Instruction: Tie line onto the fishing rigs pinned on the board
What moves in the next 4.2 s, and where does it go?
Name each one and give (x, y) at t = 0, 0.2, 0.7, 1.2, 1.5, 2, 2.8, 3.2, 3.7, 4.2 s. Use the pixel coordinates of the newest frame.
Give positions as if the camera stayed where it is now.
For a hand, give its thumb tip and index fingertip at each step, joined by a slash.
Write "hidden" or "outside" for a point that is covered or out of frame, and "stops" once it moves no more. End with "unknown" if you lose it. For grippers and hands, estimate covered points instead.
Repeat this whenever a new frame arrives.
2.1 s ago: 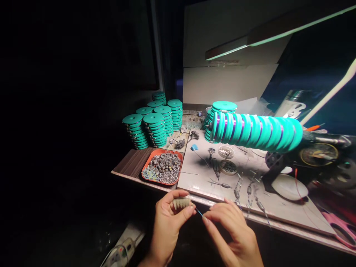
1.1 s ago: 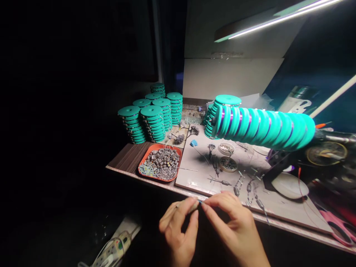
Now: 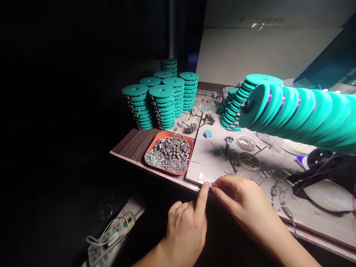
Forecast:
fishing line with small blue sleeve: (210, 186) (209, 186) (210, 187) (228, 189) (230, 189) (232, 189) (235, 188) (248, 219) (245, 215) (241, 214)
left hand: (196, 214)/(205, 185) (196, 215)/(204, 185) (198, 219)/(204, 183) (198, 212)/(206, 181) (196, 209)/(205, 180) (197, 207)/(206, 179) (203, 206)/(209, 179) (251, 223)/(245, 216) (247, 212)/(243, 218) (241, 210)/(234, 215)
right hand: (214, 186)/(215, 194) (214, 186)/(216, 195) (220, 187)/(219, 195) (255, 193)/(257, 206) (259, 197)/(266, 209) (269, 196)/(271, 210) (274, 200)/(273, 213) (260, 224)/(254, 232) (252, 218)/(247, 225) (249, 212)/(248, 223)

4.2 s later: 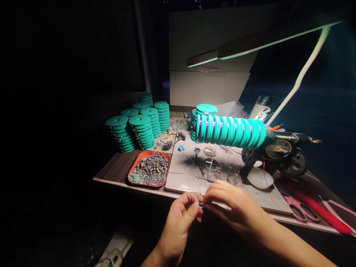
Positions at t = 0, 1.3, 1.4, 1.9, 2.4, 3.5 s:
fishing line with small blue sleeve: (201, 205) (201, 208) (201, 207) (200, 207) (200, 205) (203, 213)
left hand: (200, 202)/(199, 208) (204, 206)/(197, 208) (204, 206)/(196, 208) (198, 206)/(185, 214) (205, 218)/(204, 204) (204, 216)/(203, 220)
right hand: (206, 202)/(207, 211) (201, 201)/(207, 216) (200, 200)/(207, 215) (201, 205)/(199, 207) (203, 201)/(206, 211) (216, 207)/(211, 205)

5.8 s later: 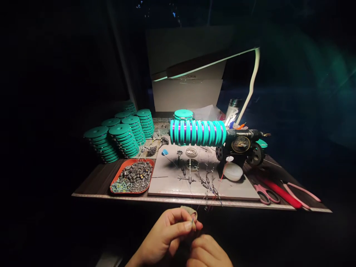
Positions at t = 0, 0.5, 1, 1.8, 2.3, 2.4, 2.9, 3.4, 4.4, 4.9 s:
fishing line with small blue sleeve: (194, 222) (195, 234) (183, 225) (171, 211) (177, 211) (176, 210) (176, 215) (170, 212) (171, 209) (173, 212)
thin red thread: (210, 194) (211, 201) (200, 198) (204, 182) (207, 176) (206, 177) (209, 176) (205, 175) (207, 174) (207, 178)
left hand: (196, 225)/(192, 226) (197, 240)/(195, 239) (183, 228)/(181, 228) (173, 210)/(170, 219) (177, 214)/(177, 220) (177, 213)/(176, 218) (173, 215)/(175, 220) (171, 209)/(174, 216) (169, 208)/(174, 214) (172, 212)/(173, 218)

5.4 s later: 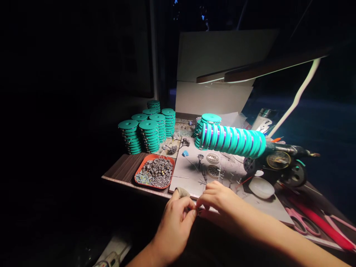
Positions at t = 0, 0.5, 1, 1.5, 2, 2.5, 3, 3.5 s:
fishing line with small blue sleeve: (197, 210) (197, 209) (198, 212) (197, 212) (200, 216) (202, 220) (210, 221) hidden
thin red thread: (243, 183) (243, 183) (243, 184) (245, 182) (246, 180) (227, 198) (227, 209) (243, 184)
left hand: (194, 208)/(198, 214) (196, 211)/(193, 213) (200, 212)/(195, 216) (196, 208)/(199, 218) (200, 214)/(202, 223) (210, 217)/(203, 222) (214, 223)/(209, 226) (202, 215)/(199, 206)
right hand: (198, 210)/(205, 215) (201, 205)/(202, 214) (199, 207)/(204, 216) (203, 201)/(204, 209) (192, 187)/(194, 193) (200, 226)/(195, 223) (213, 237)/(212, 247) (190, 202)/(193, 210)

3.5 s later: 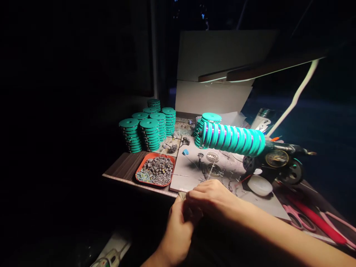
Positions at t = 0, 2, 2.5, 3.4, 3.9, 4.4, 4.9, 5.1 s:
fishing line with small blue sleeve: hidden hidden (209, 212) (217, 220) (220, 220) (222, 221) hidden hidden
thin red thread: (243, 180) hidden (230, 193) (233, 199) (235, 200) (236, 201) (247, 183) (243, 182)

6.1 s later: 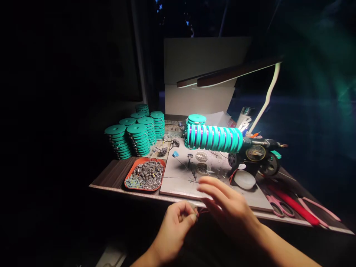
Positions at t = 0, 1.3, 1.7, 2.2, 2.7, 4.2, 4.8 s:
fishing line with small blue sleeve: (197, 216) hidden (194, 222) (195, 222) hidden hidden (192, 223)
thin red thread: (205, 211) (190, 209) (224, 188) (215, 197) (191, 210) (190, 212) (214, 197)
left hand: (199, 215)/(195, 222) (184, 216)/(187, 207) (197, 224)/(193, 227) (199, 225)/(193, 227) (180, 214)/(179, 207) unknown
right hand: (205, 196)/(196, 194) (165, 185)/(170, 190) (202, 220)/(196, 224) (204, 240)/(204, 252) (167, 190)/(171, 193) (166, 192)/(170, 197) (197, 239)/(191, 236)

